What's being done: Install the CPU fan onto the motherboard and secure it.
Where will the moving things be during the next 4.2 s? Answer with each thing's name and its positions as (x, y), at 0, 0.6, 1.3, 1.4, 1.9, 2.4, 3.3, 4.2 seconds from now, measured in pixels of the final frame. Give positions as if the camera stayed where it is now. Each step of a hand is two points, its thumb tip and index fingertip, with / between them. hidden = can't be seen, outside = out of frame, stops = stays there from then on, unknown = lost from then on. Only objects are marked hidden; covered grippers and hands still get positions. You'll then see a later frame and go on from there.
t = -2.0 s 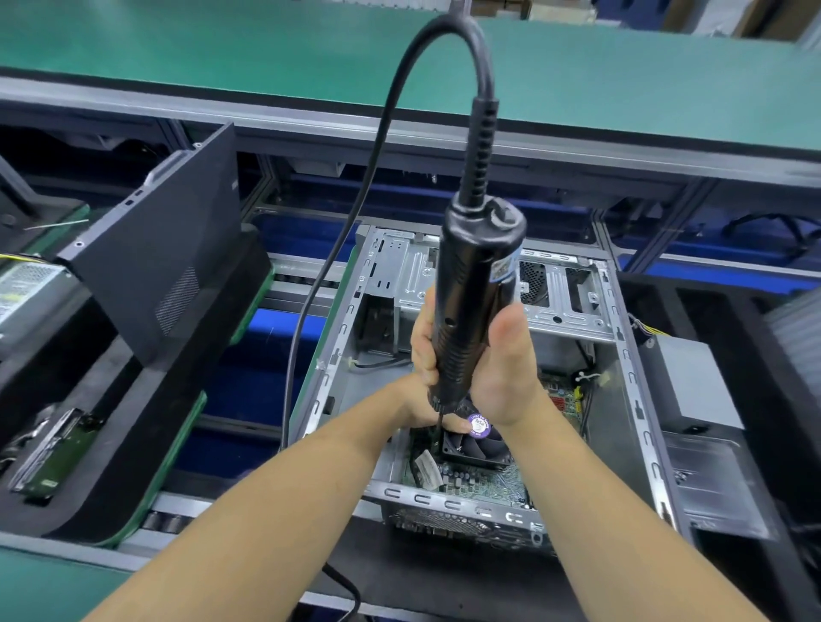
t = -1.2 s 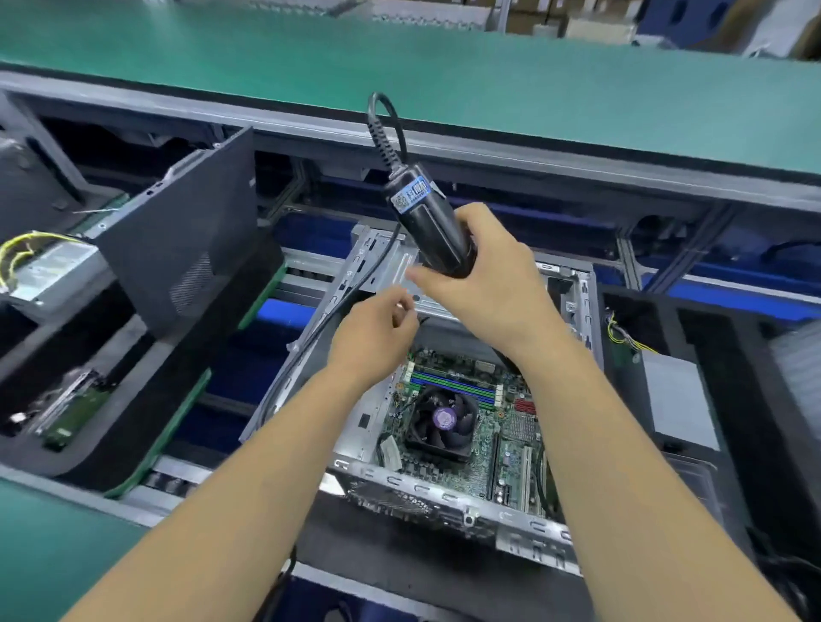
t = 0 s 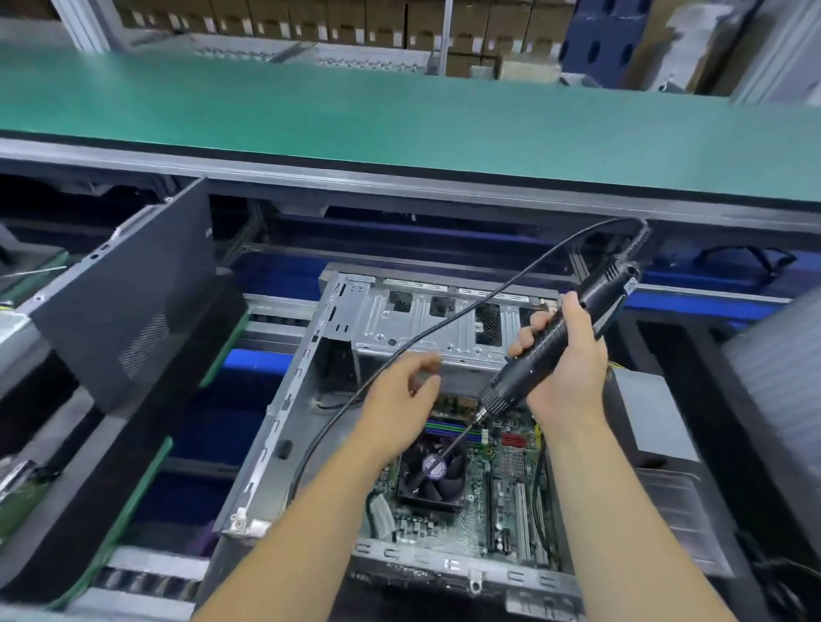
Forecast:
black corded electric screwdriver: (554, 344) (536, 311) (526, 323) (524, 320) (508, 310) (536, 350) (498, 360) (562, 360)
left hand: (435, 378)/(445, 360) (370, 311)/(378, 310) (508, 377)/(497, 362) (515, 377)/(506, 355) (506, 370)/(496, 359) (534, 395)/(532, 389) (472, 390)/(474, 375) (467, 411)/(471, 412)
right hand: (555, 297)/(548, 314) (559, 272)/(532, 274) (565, 270)/(539, 270) (573, 263)/(526, 257) (669, 268)/(653, 265) (666, 339)/(630, 364) (492, 313)/(496, 327) (582, 313)/(576, 329)

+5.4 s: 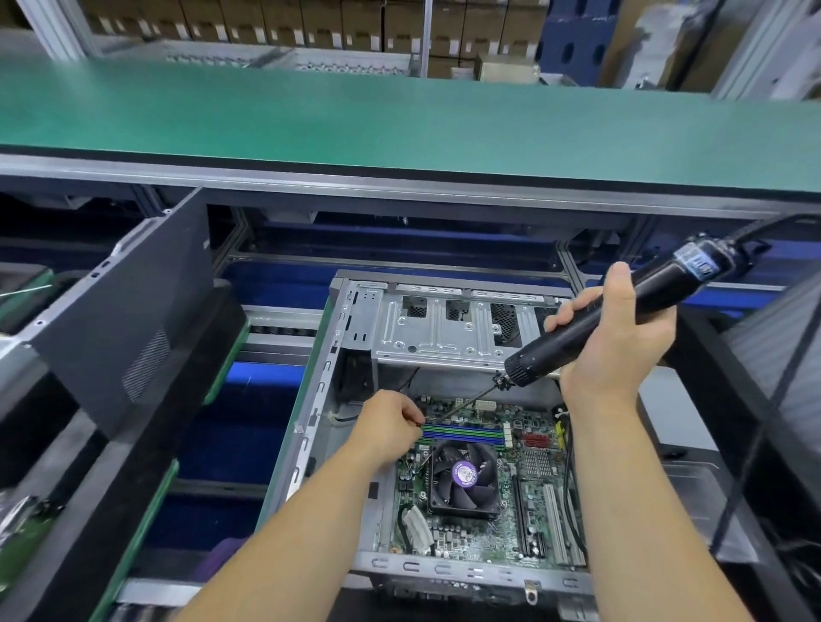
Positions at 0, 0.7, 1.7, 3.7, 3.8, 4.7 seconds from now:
black corded electric screwdriver: (600, 321) (586, 312) (453, 304) (418, 319) (423, 320) (409, 321)
left hand: (414, 428)/(424, 425) (422, 425)/(430, 418) (406, 426)/(402, 429) unknown
right hand: (609, 265)/(615, 279) (591, 260)/(601, 271) (404, 287)/(441, 283) (374, 311)/(403, 307) (379, 310)/(407, 305) (364, 321)/(393, 308)

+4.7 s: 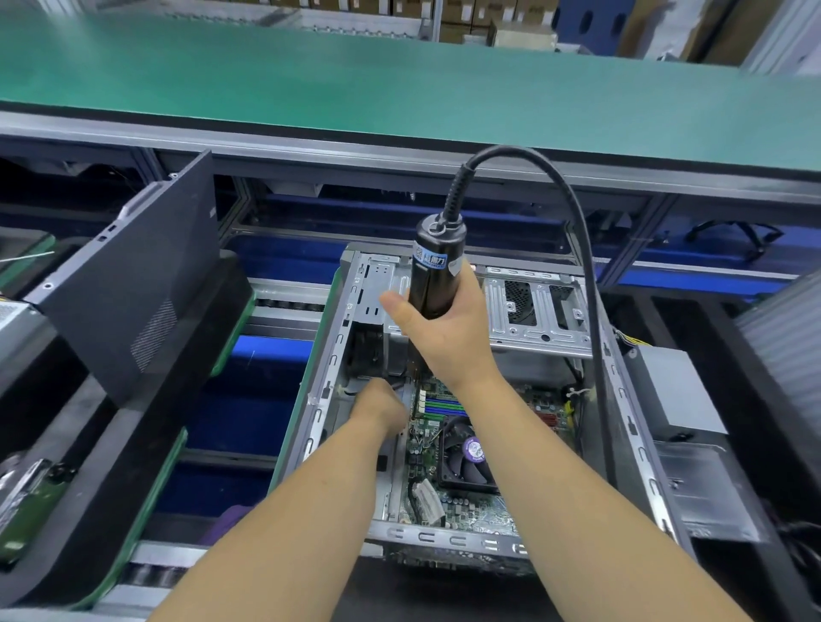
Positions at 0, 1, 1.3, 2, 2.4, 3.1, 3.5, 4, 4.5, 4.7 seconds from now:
black corded electric screwdriver: (431, 292) (656, 312) (657, 311) (659, 309) (725, 292) (743, 295) (737, 292) (732, 290) (727, 286) (727, 284)
left hand: (395, 404)/(397, 404) (552, 394)/(559, 386) (543, 393)/(545, 394) (533, 384)/(536, 380) (503, 396)/(507, 390) (508, 401)/(510, 397) stops
right hand: (383, 291)/(415, 278) (633, 266)/(652, 280) (635, 269)/(651, 284) (641, 265)/(655, 281) (726, 235)/(735, 255) (750, 235)/(754, 250) (743, 236)/(743, 251) (736, 234)/(737, 250) (721, 234)/(725, 249) (721, 232)/(727, 245)

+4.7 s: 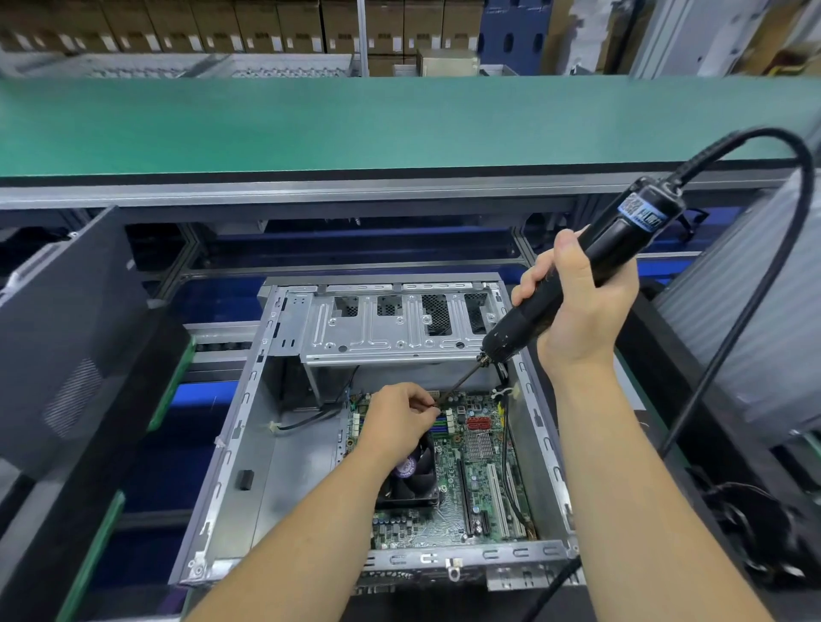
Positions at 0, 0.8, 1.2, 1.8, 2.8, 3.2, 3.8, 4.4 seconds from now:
black corded electric screwdriver: (570, 278) (565, 282) (543, 281) (511, 301) (492, 313) (491, 316) (510, 290) (533, 309)
left hand: (437, 410)/(433, 409) (437, 413)/(433, 412) (455, 420)/(454, 418) (410, 415)/(419, 423) (413, 414)/(419, 423) (413, 415)/(417, 425) (443, 402)/(453, 395) (482, 397)/(486, 395)
right hand: (554, 234)/(565, 243) (547, 241)/(560, 253) (507, 255)/(532, 264) (476, 276)/(503, 279) (453, 296)/(479, 296) (454, 304)/(480, 303) (473, 266)/(499, 269) (499, 276)/(524, 283)

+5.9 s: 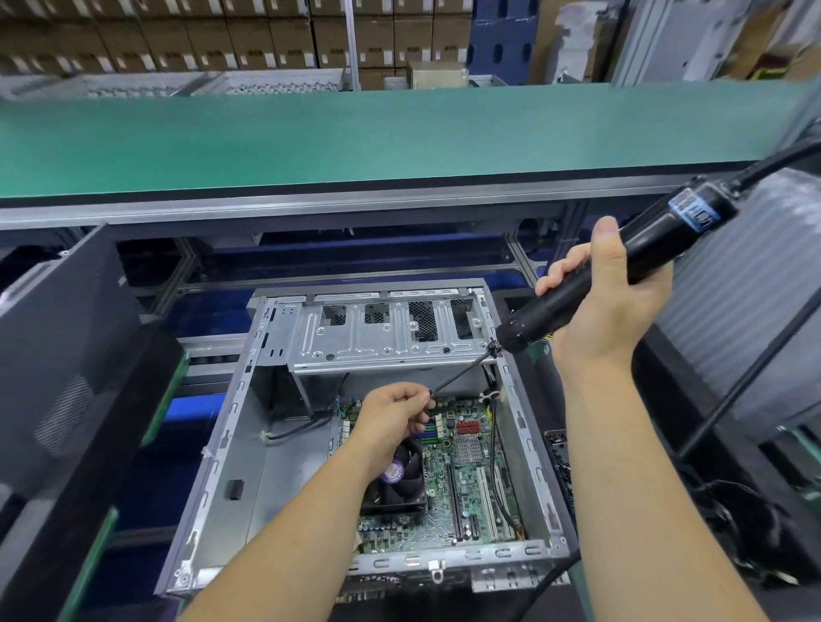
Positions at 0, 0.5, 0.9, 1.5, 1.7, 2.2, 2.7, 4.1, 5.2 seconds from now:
black corded electric screwdriver: (603, 276) (599, 273) (598, 272) (551, 275) (520, 296) (503, 310) (500, 312) (481, 324) (479, 326)
left hand: (424, 401)/(432, 400) (422, 398)/(429, 399) (423, 401)/(430, 401) (444, 415)/(451, 410) (455, 431)/(448, 449) (498, 502)/(507, 477) (499, 500)/(497, 460) (503, 524)/(507, 467) (504, 527)/(512, 463)
right hand: (594, 222)/(603, 240) (590, 220)/(598, 238) (589, 220)/(596, 238) (513, 242)/(543, 252) (477, 269)/(512, 270) (462, 297)/(495, 297) (461, 299)/(494, 295) (439, 316)/(473, 313) (441, 316)/(471, 314)

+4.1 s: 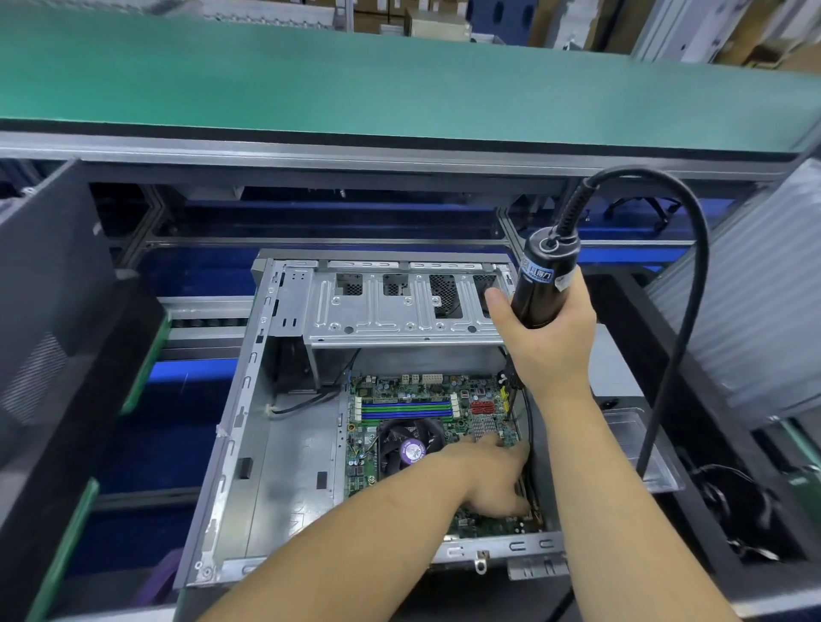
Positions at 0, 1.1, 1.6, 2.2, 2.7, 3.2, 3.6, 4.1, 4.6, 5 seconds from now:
black corded electric screwdriver: (535, 305) (538, 308) (536, 312) (539, 309) (531, 311) (586, 276) (606, 291) (599, 292) (579, 298) (659, 244)
left hand: (523, 506)/(523, 448) (523, 508)/(528, 445) (522, 510)/(526, 446) (523, 509)/(529, 443) (521, 508)/(529, 443) (511, 475)/(501, 466) (493, 388)/(505, 380) (497, 381)/(510, 381) (497, 394)/(497, 387) (468, 370)/(481, 368)
right hand: (491, 294)/(522, 292) (493, 295)/(528, 295) (493, 297)/(520, 296) (494, 296)/(522, 289) (490, 296)/(518, 294) (538, 244)/(577, 250) (575, 248)/(601, 264) (573, 250)/(590, 270) (556, 259)/(571, 278) (651, 171)/(657, 199)

